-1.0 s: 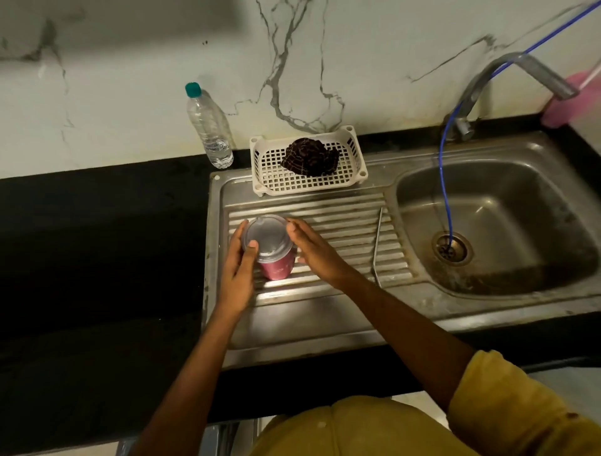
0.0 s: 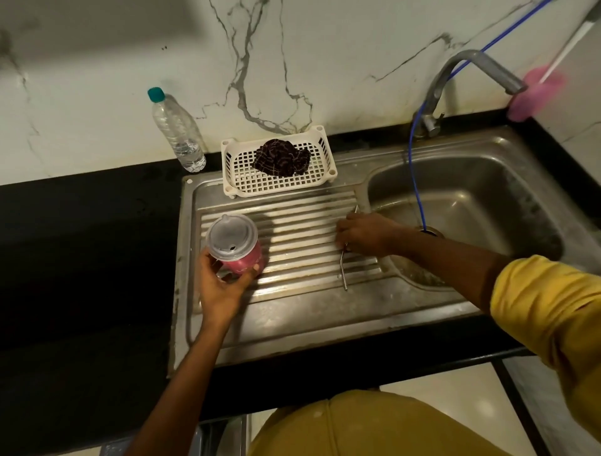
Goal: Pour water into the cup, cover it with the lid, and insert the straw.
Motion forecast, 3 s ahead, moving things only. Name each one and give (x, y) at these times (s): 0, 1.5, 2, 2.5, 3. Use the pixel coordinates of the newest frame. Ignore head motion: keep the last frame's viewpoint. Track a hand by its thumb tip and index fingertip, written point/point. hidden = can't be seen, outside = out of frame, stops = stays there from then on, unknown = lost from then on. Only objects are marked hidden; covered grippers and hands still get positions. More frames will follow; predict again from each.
pink cup with clear lid: (236, 244) (233, 245) (229, 248) (231, 243) (275, 231)
bent metal straw: (345, 249) (228, 203) (210, 247) (211, 252) (270, 234)
left hand: (257, 271)/(222, 243) (252, 252)/(219, 218) (245, 253)/(221, 219) (243, 287)/(218, 259) (265, 317)/(242, 285)
right hand: (344, 247)/(335, 241) (240, 201)/(247, 183) (240, 237)/(224, 225) (218, 274)/(233, 201) (264, 246)/(276, 199)

